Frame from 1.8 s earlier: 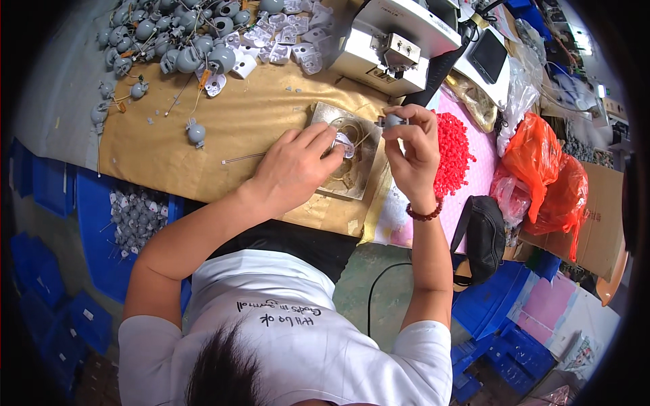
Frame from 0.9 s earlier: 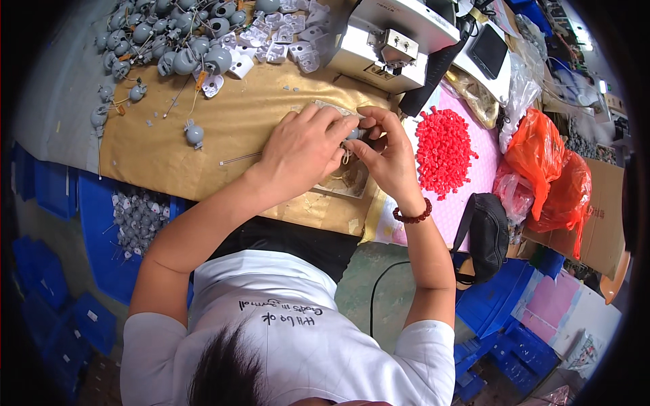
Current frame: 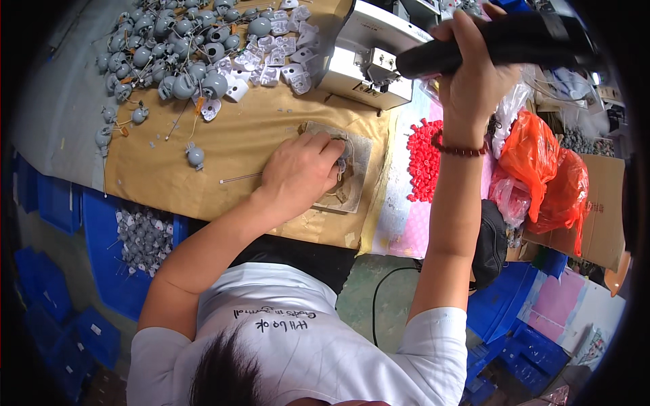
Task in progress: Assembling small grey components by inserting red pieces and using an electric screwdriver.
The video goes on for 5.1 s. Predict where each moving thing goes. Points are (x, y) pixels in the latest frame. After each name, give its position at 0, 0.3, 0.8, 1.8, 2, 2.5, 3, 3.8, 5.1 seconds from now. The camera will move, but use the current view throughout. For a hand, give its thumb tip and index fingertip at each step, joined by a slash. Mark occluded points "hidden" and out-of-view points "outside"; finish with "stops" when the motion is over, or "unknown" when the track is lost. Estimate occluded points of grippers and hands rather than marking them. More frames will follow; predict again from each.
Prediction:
black electric screwdriver: (498, 44) (449, 28) (463, 118) (458, 155) (463, 134) (422, 85) stops
grey wired ball component: (342, 155) (338, 157) (341, 155) (338, 153) (337, 152) (344, 161) (314, 173) hidden hidden
left hand: (332, 171)/(338, 149) (331, 168)/(336, 148) (331, 169)/(335, 147) (329, 169)/(336, 152) (328, 167)/(334, 148) (329, 173)/(338, 153) (287, 189)/(308, 168) (211, 115)/(213, 106) (200, 95)/(210, 81)
right hand: (449, 23)/(472, 10) (391, 33)/(408, 14) (376, 118)/(412, 65) (351, 157)/(379, 121) (367, 139)/(400, 102) (379, 145)/(388, 131) (370, 136)/(361, 130) (412, 214)/(412, 207) (337, 172)/(339, 166)

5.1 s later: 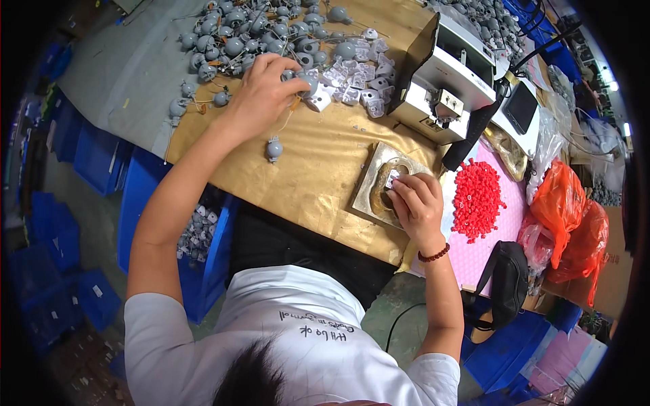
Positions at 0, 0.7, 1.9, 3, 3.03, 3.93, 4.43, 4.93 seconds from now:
grey wired ball component: (273, 149) (273, 149) (353, 199) (356, 170) (358, 170) (415, 178) (405, 170) (406, 173)
left hand: (291, 96)/(303, 85) (292, 82)/(290, 74) (368, 223)/(383, 174) (374, 200)/(394, 179) (376, 201)/(395, 181) (372, 193)/(391, 185) (386, 187)/(400, 173) (390, 186)/(400, 170)
right hand: (396, 192)/(399, 185) (314, 121)/(335, 104) (405, 181)/(403, 169) (413, 210)/(403, 187) (415, 210)/(405, 189) (414, 189)/(416, 165) (400, 182)/(411, 157) (468, 116)/(476, 112)

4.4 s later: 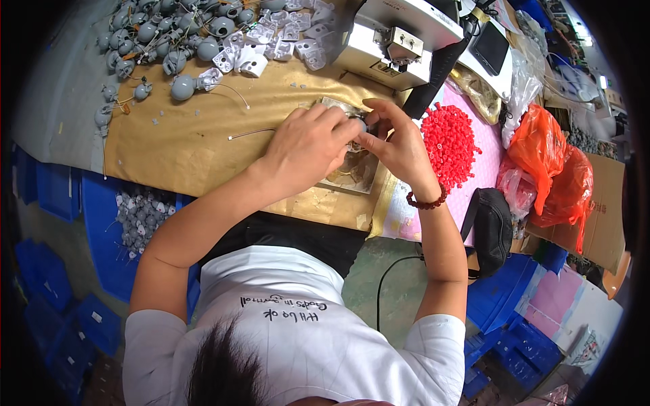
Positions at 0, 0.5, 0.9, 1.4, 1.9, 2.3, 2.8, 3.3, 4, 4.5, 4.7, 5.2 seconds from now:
black electric screwdriver: (438, 70) (438, 72) (524, 61) (482, 50) (486, 93) (490, 102) (488, 103) (485, 139) (455, 80) (445, 69) stops
grey wired ball component: (357, 126) (359, 129) (356, 135) (356, 130) (355, 133) (356, 131) (355, 131) (356, 131) (358, 134) (349, 139) (178, 227) hidden
white plastic housing: (354, 142) (358, 143) (359, 144) (356, 143) hidden hidden hidden hidden (356, 150) (229, 216) (178, 246) hidden
left hand: (339, 149)/(352, 131) (343, 147)/(352, 127) (344, 148)/(353, 126) (346, 146)/(352, 123) (345, 146)/(350, 125) (345, 144)/(352, 123) (346, 146)/(351, 124) (343, 147)/(348, 129) (343, 152)/(349, 129) (332, 159)/(345, 133) (179, 223)/(192, 199) (208, 84)/(208, 70)
right hand: (355, 140)/(364, 109) (429, 57)/(438, 52) (502, 28)/(522, 18) (438, 26)/(451, 3) (409, 85)/(440, 42) (404, 95)/(442, 46) (398, 99)/(434, 49) (380, 133)/(413, 102) (464, 94)/(469, 84) (387, 101)/(382, 100) (364, 144)/(358, 138) (432, 175)/(433, 166)

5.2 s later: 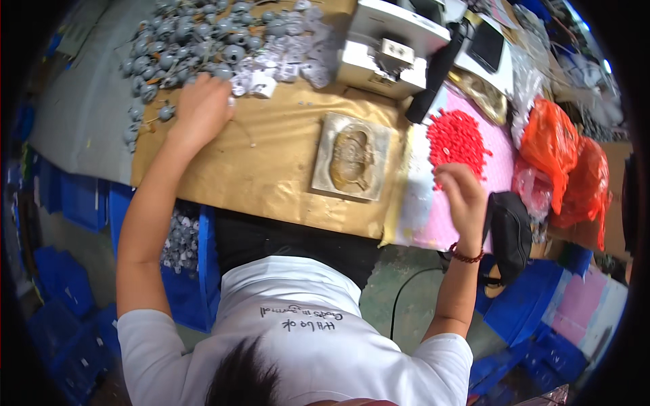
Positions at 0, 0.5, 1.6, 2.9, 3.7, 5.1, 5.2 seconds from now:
grey wired ball component: (203, 109) (203, 109) (171, 95) (264, 146) (326, 182) (378, 139) (372, 140)
white plastic housing: (231, 101) (353, 177) (354, 150) hidden (352, 148) stops
left hand: (226, 105)/(226, 93) (340, 182)/(360, 170) (188, 108)/(172, 68) (256, 184)/(283, 100) (331, 195)/(338, 175) (336, 168)/(348, 157) (334, 168)/(348, 156)
right hand: (439, 179)/(439, 170) (442, 197)/(440, 190) (371, 157)/(371, 147) (338, 179)/(335, 128) (369, 170)/(357, 153) (379, 144)/(378, 133) (372, 145)/(374, 136)

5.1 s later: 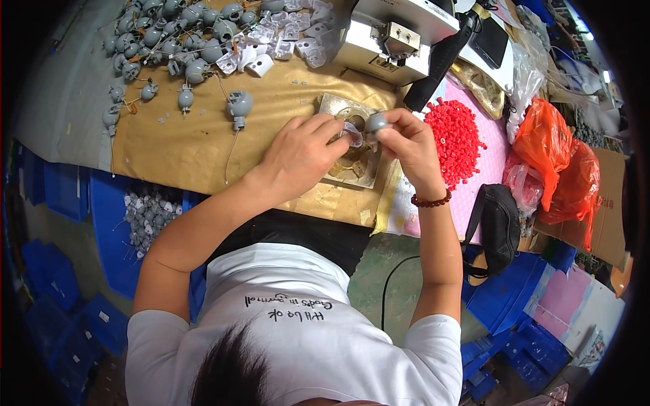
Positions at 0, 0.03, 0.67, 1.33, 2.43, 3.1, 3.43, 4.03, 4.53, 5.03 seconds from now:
black electric screwdriver: (439, 66) (439, 66) (439, 66) (513, 45) (482, 88) (477, 131) (471, 80) (435, 62) stops
grey wired ball component: (376, 125) (370, 126) (360, 125) (360, 127) (356, 127) (354, 125) (357, 123) (360, 132) (189, 206) hidden
white plastic housing: (350, 133) (351, 134) (359, 141) (357, 139) hidden hidden (352, 138) (357, 146) (202, 205) hidden
left hand: (330, 153)/(343, 142) (328, 153)/(343, 141) (349, 140)/(352, 126) (347, 142)/(354, 121) (346, 141)/(350, 121) (346, 142)/(350, 124) (345, 141)/(349, 118) (347, 148)/(355, 129) (189, 211)/(198, 188) (259, 70)/(268, 63)
right hand: (377, 130)/(376, 119) (370, 131)/(371, 122) (404, 98)/(416, 82) (491, 17)/(512, 5) (392, 91)/(431, 48) (373, 119)/(408, 79) (442, 69)/(451, 54) (376, 111)/(376, 105) (398, 115)/(384, 112) (376, 188)/(375, 181)

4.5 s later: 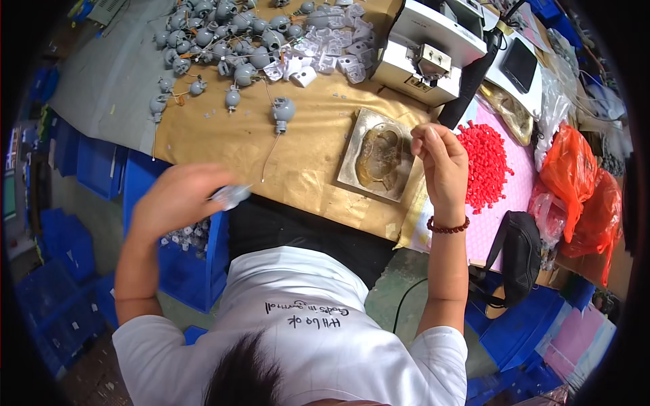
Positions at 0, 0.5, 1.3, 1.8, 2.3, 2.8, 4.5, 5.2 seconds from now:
grey wired ball component: (283, 110) (283, 110) (283, 110) (282, 108) (305, 176) (349, 180) (436, 143) (397, 139)
left hand: (224, 200)/(237, 180) (303, 80)/(311, 75) (374, 159)/(383, 145) (301, 130)/(304, 99) (305, 198)/(320, 156) (356, 201)/(366, 168) (361, 168)/(384, 150) (379, 156)/(391, 136)
right hand: (428, 132)/(415, 128) (404, 201)/(404, 195) (411, 170)/(418, 166) (385, 161)/(385, 153) (369, 166)/(389, 123) (394, 176)/(391, 160) (437, 152)/(435, 129) (384, 149)/(404, 129)

